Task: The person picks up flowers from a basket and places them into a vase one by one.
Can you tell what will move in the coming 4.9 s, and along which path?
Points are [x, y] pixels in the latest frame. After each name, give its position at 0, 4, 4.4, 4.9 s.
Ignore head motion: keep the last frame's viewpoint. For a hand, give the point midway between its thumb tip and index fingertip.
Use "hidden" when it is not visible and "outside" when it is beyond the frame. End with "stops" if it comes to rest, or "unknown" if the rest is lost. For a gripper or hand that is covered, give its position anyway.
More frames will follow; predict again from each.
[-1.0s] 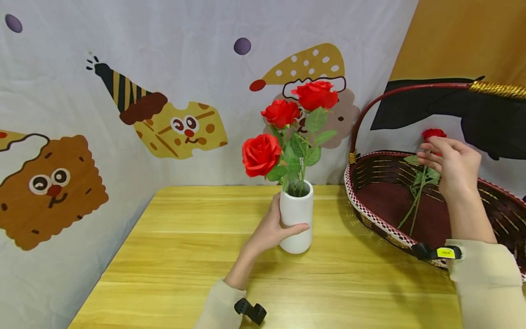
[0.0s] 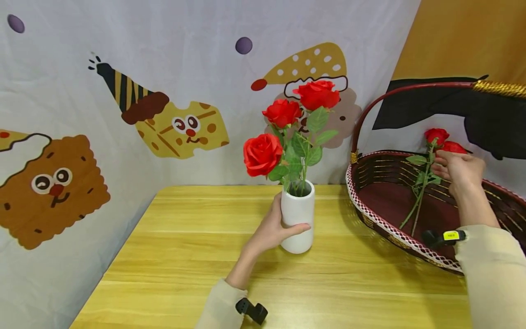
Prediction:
dark red rose with thin stem: [427, 170] [443, 144] [440, 139] [432, 137]
right hand: [441, 149] [437, 145] [436, 138] [426, 140]

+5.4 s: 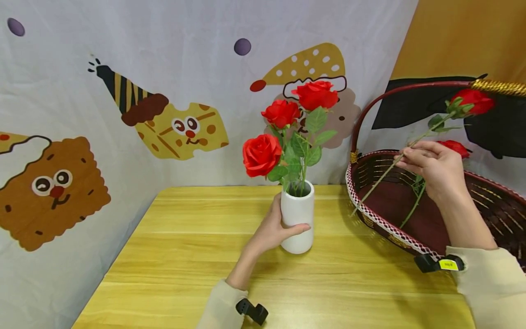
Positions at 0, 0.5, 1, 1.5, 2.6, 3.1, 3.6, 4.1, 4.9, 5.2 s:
dark red rose with thin stem: [416, 142] [401, 148] [394, 146] [395, 126] [399, 93] [377, 108] [355, 126] [341, 138] [328, 148] [326, 151]
right hand: [410, 147] [392, 157] [384, 160] [383, 145] [370, 116] [352, 132] [338, 147] [328, 158] [317, 172] [314, 175]

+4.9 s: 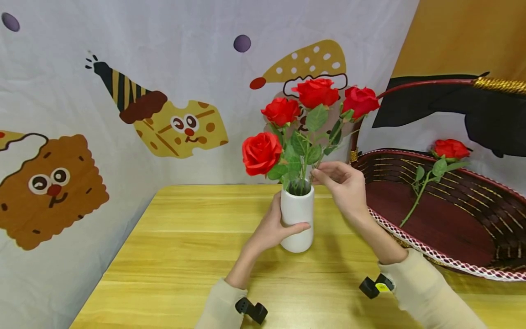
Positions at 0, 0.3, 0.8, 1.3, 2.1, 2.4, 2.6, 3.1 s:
dark red rose with thin stem: [329, 146] [327, 150] [323, 153] stops
right hand: [318, 170] [315, 174] [312, 178] [313, 179] [327, 183] [340, 179] [352, 173] [390, 155]

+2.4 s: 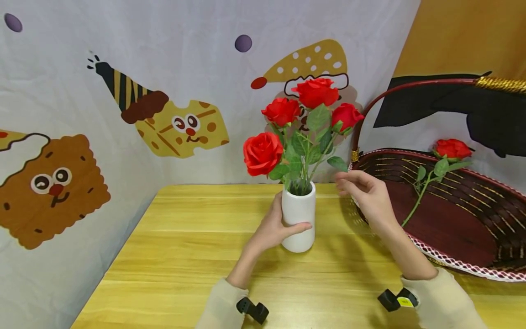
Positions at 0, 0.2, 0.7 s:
right hand: [341, 179] [353, 173] [391, 155]

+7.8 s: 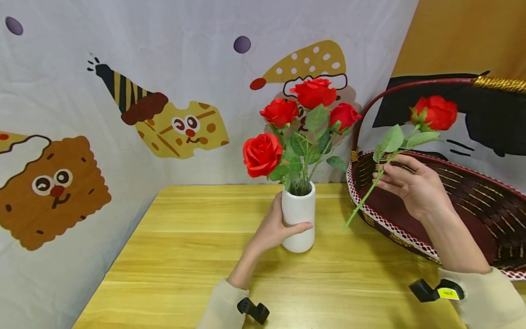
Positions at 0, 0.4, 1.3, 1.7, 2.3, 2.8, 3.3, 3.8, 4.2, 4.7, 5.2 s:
red rose with bright green stem: [394, 154] [390, 152] [412, 122] [401, 117] [372, 126] [355, 138] [352, 144] [348, 150] [343, 150] [333, 156] [332, 158]
right hand: [389, 163] [383, 164] [391, 137] [377, 138] [350, 150] [339, 160] [336, 167] [329, 172] [324, 174] [317, 183] [317, 186]

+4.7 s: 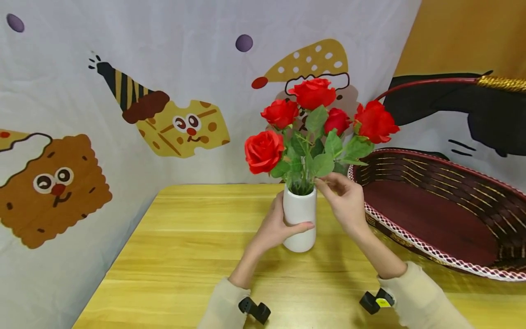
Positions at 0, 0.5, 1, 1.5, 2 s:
right hand: [318, 182] [319, 185] [322, 186] [331, 186] [336, 187]

